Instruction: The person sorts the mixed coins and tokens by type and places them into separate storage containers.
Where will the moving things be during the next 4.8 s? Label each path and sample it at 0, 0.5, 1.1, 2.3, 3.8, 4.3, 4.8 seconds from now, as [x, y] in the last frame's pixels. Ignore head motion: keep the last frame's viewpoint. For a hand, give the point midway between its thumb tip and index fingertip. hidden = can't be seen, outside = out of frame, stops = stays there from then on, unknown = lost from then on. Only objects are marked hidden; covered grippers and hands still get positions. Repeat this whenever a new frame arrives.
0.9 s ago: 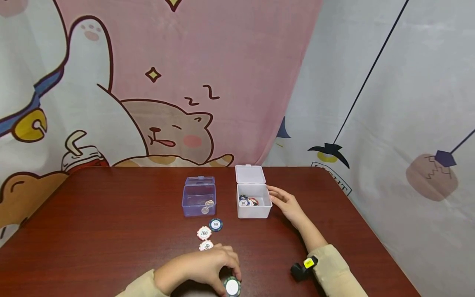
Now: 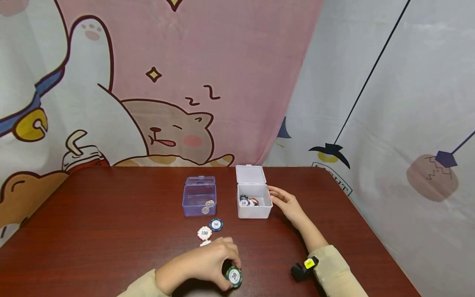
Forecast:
green poker chip: [234, 276] [238, 254] [245, 218] [252, 193] [258, 201] stops
left hand: [240, 280] [244, 257] [252, 221] [258, 195] [256, 196] [246, 206] [235, 228]

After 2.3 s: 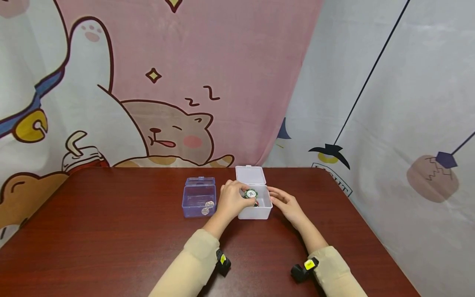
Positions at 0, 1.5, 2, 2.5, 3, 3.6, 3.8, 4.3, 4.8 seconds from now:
green poker chip: [252, 194] [258, 202] stops
left hand: [258, 196] [255, 197] [246, 207] [235, 229] [223, 245] [216, 252] [216, 253] [215, 255] [217, 249]

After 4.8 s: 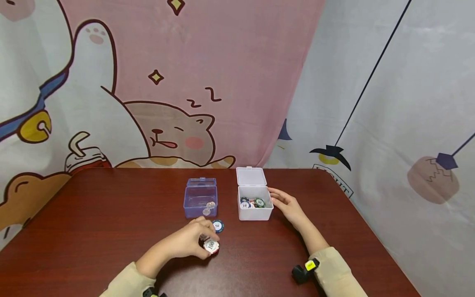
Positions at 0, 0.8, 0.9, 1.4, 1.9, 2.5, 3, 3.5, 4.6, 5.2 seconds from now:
white 100 poker chip: [212, 246] [221, 234] [225, 230] [237, 213] [246, 200] [251, 196] [251, 196] hidden [249, 200] [249, 200]
left hand: [218, 249] [229, 236] [232, 232] [246, 216] [255, 202] [260, 198] [260, 198] [260, 193] [244, 213] [228, 223]

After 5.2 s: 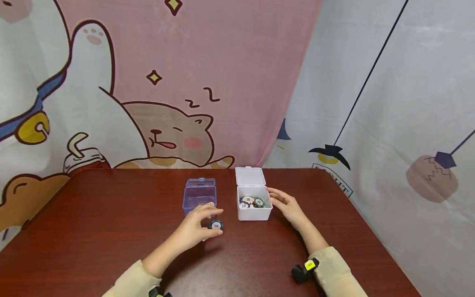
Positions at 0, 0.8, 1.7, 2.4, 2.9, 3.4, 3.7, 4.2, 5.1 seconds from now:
white 100 poker chip: [204, 235] [204, 235] [203, 234] [202, 238] [208, 237] [216, 230] [221, 226] [231, 217] [245, 199]
left hand: [227, 223] [213, 231] [210, 236] [209, 242] [215, 241] [223, 234] [228, 228] [239, 221] [252, 201]

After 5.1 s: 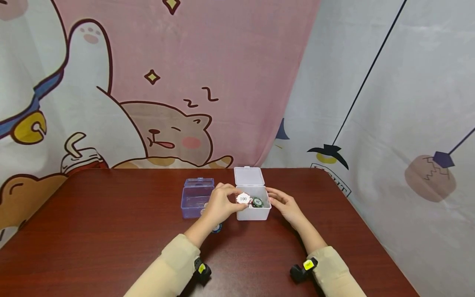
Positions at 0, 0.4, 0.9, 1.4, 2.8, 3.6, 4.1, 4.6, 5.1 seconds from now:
left hand: [251, 201] [257, 198] [257, 195] [256, 196] [238, 214] [224, 226] [222, 227] stops

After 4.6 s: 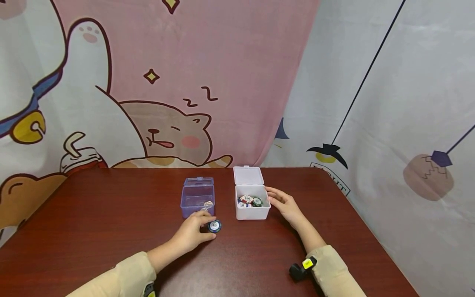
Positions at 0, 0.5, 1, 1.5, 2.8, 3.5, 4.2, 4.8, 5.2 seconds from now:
blue poker chip: [215, 226] [216, 229] [215, 230] [217, 234] [236, 218] [243, 203] [248, 194] [252, 192] [252, 193]
left hand: [221, 228] [222, 230] [221, 232] [222, 237] [242, 221] [249, 205] [254, 196] [258, 194] [258, 194]

